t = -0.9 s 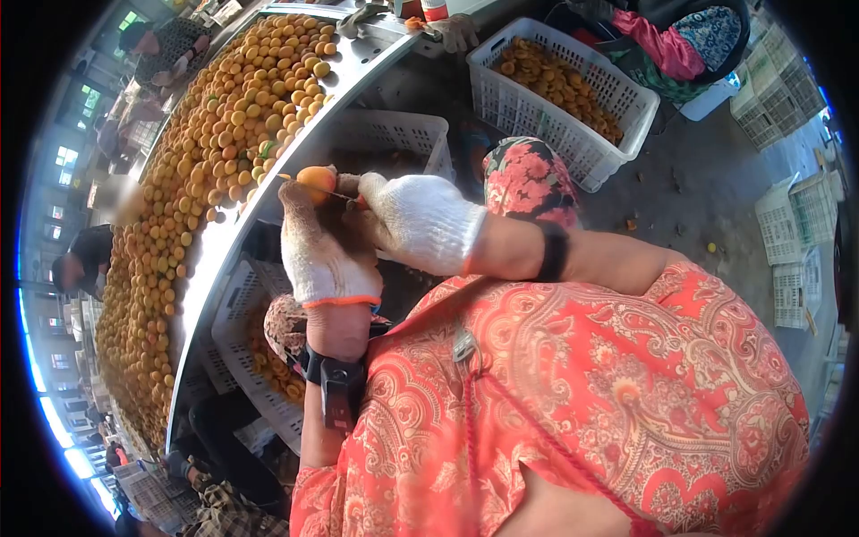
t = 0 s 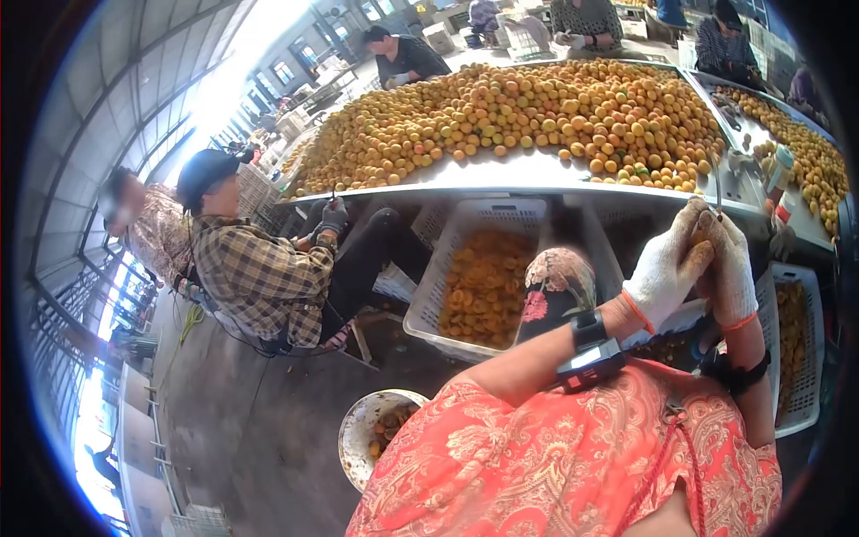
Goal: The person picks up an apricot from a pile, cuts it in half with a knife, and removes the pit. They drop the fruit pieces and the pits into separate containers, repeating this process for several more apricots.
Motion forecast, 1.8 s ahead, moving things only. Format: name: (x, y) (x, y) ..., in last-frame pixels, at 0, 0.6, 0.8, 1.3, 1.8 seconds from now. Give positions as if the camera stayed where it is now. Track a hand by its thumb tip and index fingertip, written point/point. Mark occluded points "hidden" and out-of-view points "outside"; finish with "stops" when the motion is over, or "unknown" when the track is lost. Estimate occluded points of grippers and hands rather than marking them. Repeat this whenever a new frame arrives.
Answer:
small knife: (718, 196) (684, 206) (664, 215) (708, 203) (694, 230)
apricot: (703, 222) (674, 223) (654, 236) (677, 239) (668, 258)
left hand: (704, 247)/(698, 204) (659, 221)/(670, 204) (645, 223)/(660, 223) (627, 230)/(647, 252) (668, 260)/(666, 269)
right hand: (709, 205)/(697, 208) (674, 214)/(671, 205) (655, 230)/(657, 213) (693, 206)/(680, 217) (682, 234)/(679, 239)

